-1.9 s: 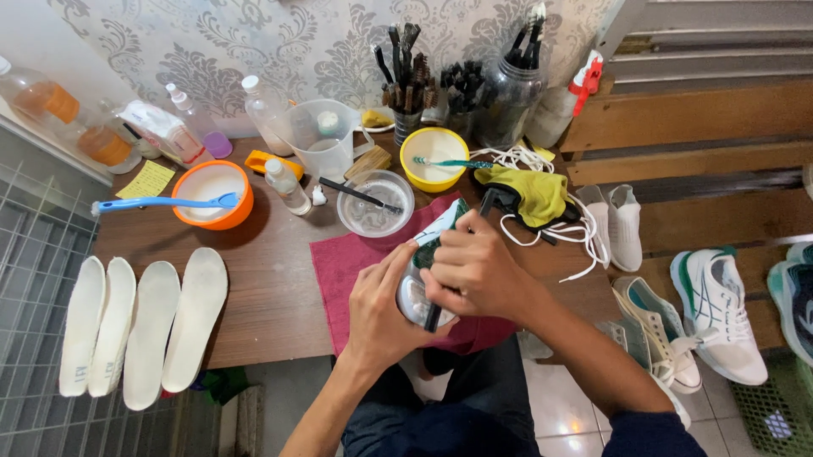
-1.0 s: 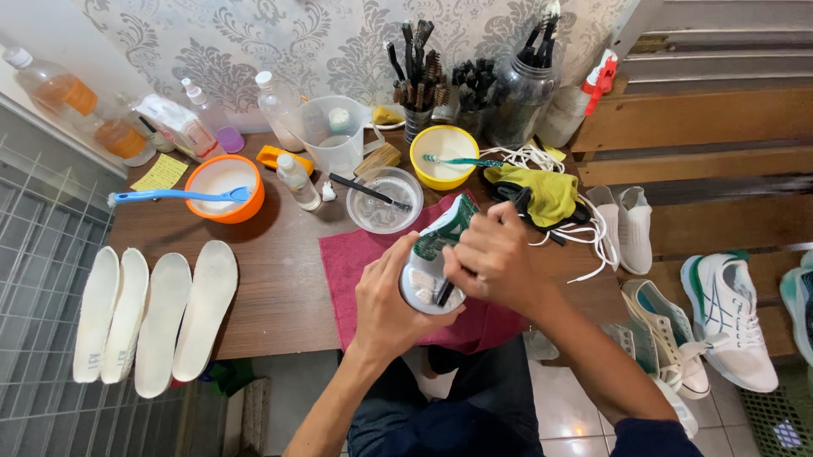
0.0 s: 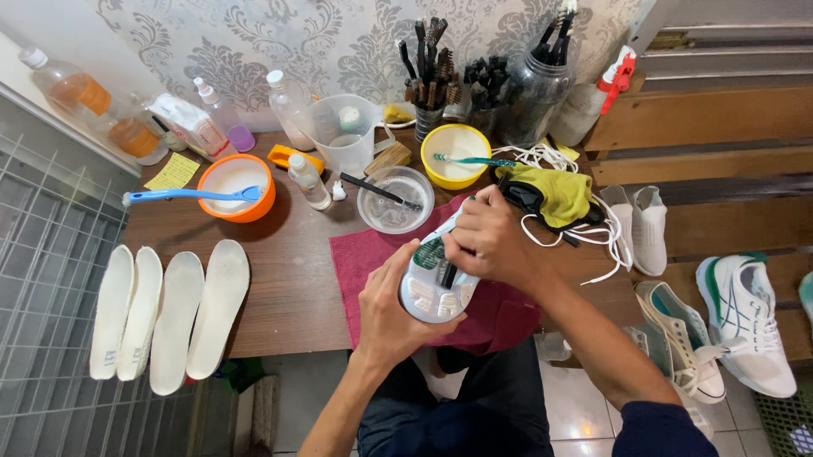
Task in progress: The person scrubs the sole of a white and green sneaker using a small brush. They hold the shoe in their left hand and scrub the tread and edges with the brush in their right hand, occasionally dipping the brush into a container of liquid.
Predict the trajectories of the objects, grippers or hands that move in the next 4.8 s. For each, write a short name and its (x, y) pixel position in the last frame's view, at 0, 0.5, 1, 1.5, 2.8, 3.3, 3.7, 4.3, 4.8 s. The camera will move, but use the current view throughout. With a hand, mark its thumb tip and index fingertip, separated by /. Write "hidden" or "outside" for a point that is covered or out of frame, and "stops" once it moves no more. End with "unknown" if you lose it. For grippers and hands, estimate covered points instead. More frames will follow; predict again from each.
white and green sneaker: (442, 260) (441, 260) (445, 259) (446, 258) (451, 255) (449, 262) (442, 260) (433, 272) (425, 280)
small black scrubbing brush: (474, 234) (466, 244) (477, 249) (480, 247) (510, 243) (495, 237) (478, 259) (459, 251) (433, 199)
left hand: (461, 316)/(417, 244) (460, 315)/(416, 241) (464, 315)/(421, 241) (464, 314)/(421, 242) (469, 301)/(420, 228) (469, 307)/(422, 237) (455, 316)/(416, 237) (455, 322)/(410, 250) (427, 340)/(381, 274)
right hand: (440, 232)/(467, 249) (437, 238)/(462, 256) (447, 243)/(471, 260) (450, 245)/(474, 261) (471, 243)/(495, 264) (457, 236)/(483, 254) (444, 257)/(473, 276) (427, 253)/(456, 268) (413, 202)/(409, 204)

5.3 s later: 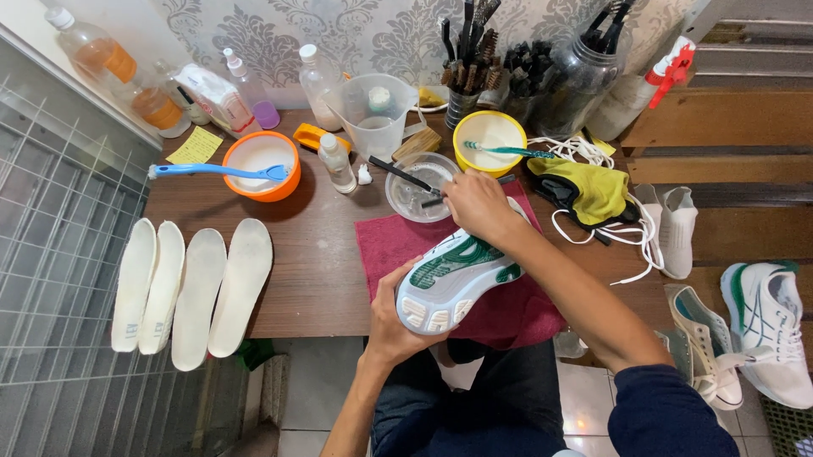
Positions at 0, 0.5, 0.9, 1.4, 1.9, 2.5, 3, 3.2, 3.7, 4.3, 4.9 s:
white and green sneaker: (457, 270) (455, 247) (469, 251) stops
small black scrubbing brush: (467, 192) (501, 250) (511, 243) (509, 245) (515, 235) (512, 245) (517, 244) (519, 231) (523, 238) (539, 245) (530, 268)
left hand: (458, 327)/(412, 265) (474, 299)/(425, 213) (488, 301)/(447, 216) (489, 301)/(449, 220) (490, 302)/(450, 224) (486, 301)/(441, 226) (485, 303)/(441, 224) (486, 307)/(444, 225) (479, 307)/(433, 230) (478, 304)/(417, 238) (484, 301)/(417, 239)
right hand: (446, 199)/(448, 195) (465, 242)/(490, 263) (477, 232)/(502, 255) (475, 234)/(502, 258) (483, 224)/(509, 248) (479, 238)/(506, 261) (486, 237)/(513, 254) (489, 221)/(516, 242) (494, 228)/(517, 251) (515, 229)/(530, 259) (505, 251)/(517, 282)

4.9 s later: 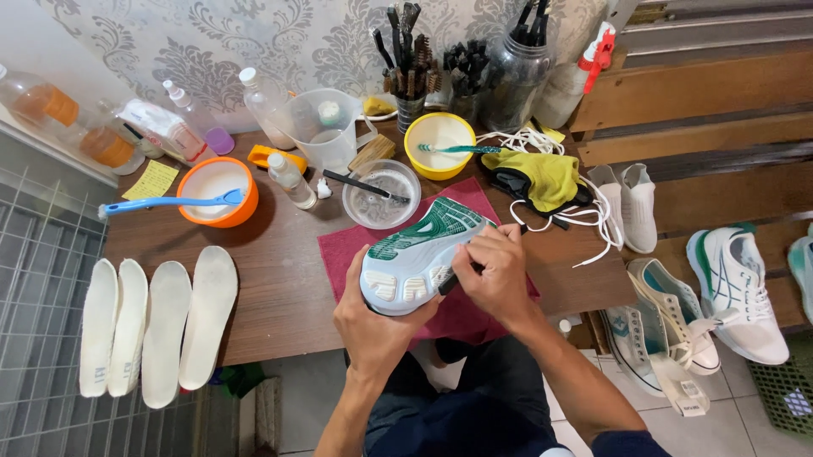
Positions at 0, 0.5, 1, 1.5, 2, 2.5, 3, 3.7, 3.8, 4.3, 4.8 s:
white and green sneaker: (423, 254) (430, 255) (432, 260) (440, 264) (444, 264) (439, 263) (446, 266) (448, 266) (448, 265) (453, 269) (440, 261)
small black scrubbing brush: (483, 259) (492, 252) (499, 249) (503, 254) (501, 260) (495, 275) (494, 273) (521, 265) (505, 278) (496, 271) (480, 254)
left hand: (438, 298)/(366, 246) (443, 300)/(374, 245) (448, 310)/(380, 255) (457, 314)/(392, 258) (459, 312)/(395, 261) (451, 308)/(382, 258) (463, 317)/(398, 266) (462, 313)/(392, 266) (461, 313)/(391, 265) (467, 319)/(414, 265) (453, 312)/(411, 242)
right hand: (457, 245)/(473, 275) (468, 239)/(482, 269) (473, 238)/(492, 266) (474, 244)/(501, 267) (472, 252)/(493, 279) (471, 261)/(489, 294) (466, 263)/(481, 291) (497, 247)/(507, 281) (482, 262)/(504, 294) (468, 265)/(482, 290) (448, 250)/(475, 268)

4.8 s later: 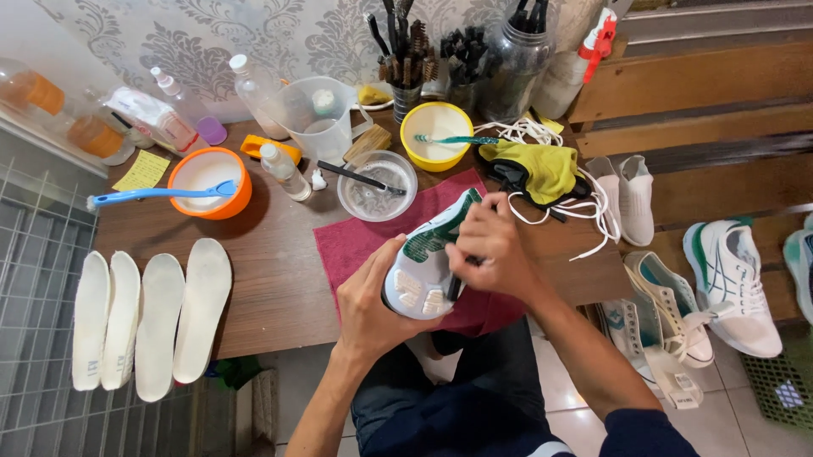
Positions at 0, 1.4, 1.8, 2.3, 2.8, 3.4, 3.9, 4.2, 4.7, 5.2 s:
small black scrubbing brush: (475, 248) (449, 252) (470, 217) (453, 237) (456, 244) (462, 263) (458, 262) (463, 266) (468, 255) (471, 246)
left hand: (448, 305)/(405, 235) (428, 296)/(393, 218) (428, 298)/(391, 221) (435, 303)/(403, 227) (435, 294)/(405, 225) (427, 283)/(407, 226) (431, 283)/(406, 228) (434, 283)/(406, 226) (446, 289)/(411, 227) (450, 293)/(412, 226)
right hand: (443, 243)/(470, 262) (422, 258)/(446, 270) (444, 207)/(465, 228) (422, 228)/(443, 251) (424, 236)/(448, 255) (421, 261)/(446, 280) (424, 259)/(449, 276) (424, 269)/(447, 290) (418, 260)/(442, 277) (419, 243)/(439, 264)

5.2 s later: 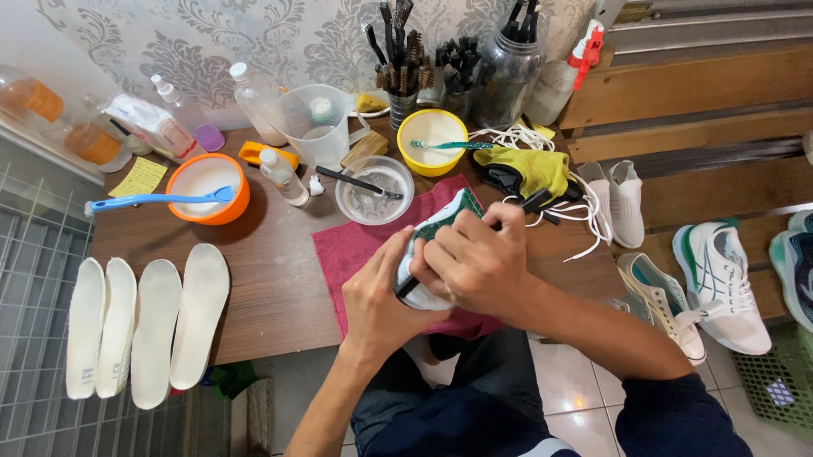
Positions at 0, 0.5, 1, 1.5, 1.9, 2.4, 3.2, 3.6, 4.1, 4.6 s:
small black scrubbing brush: (473, 244) (473, 230) (467, 230) (453, 243) (463, 221) (468, 226) (457, 230) (449, 237) (443, 232) (447, 226)
left hand: (451, 293)/(414, 227) (451, 296)/(411, 232) (450, 297)/(409, 233) (447, 300)/(410, 232) (455, 302)/(428, 233) (450, 298)/(424, 229) (447, 297)/(414, 227) (436, 296)/(404, 227) (436, 303)/(405, 229) (440, 304)/(408, 230)
right hand: (422, 241)/(441, 262) (426, 227)/(448, 250) (424, 233)/(448, 252) (419, 248)/(448, 266) (419, 239)/(451, 252) (424, 235)/(450, 252) (421, 221)/(446, 247) (414, 228)/(442, 250) (411, 225)/(440, 248) (414, 220)/(444, 242)

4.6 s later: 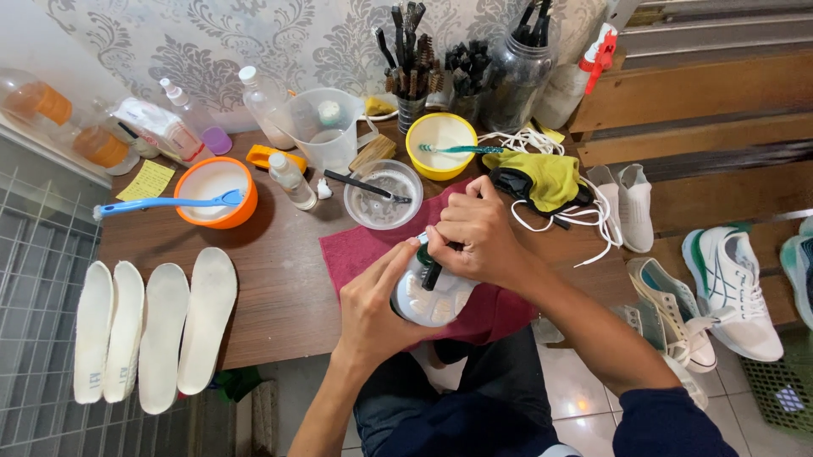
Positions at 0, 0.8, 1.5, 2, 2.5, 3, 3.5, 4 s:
small black scrubbing brush: (459, 232) (475, 236) (468, 256) (490, 232) (489, 230) (476, 257) (486, 251) (496, 257)
left hand: (451, 311)/(420, 237) (466, 315)/(432, 244) (459, 304)/(430, 241) (453, 310)/(415, 244) (453, 310)/(409, 245) (444, 309)/(392, 245) (448, 313)/(384, 252) (445, 314)/(381, 262)
right hand: (426, 226)/(456, 249) (432, 239)/(464, 259) (428, 265)/(458, 281) (449, 231)/(476, 252) (451, 228)/(476, 250) (447, 248)/(473, 271) (457, 243)/(480, 265) (470, 250)/(478, 276)

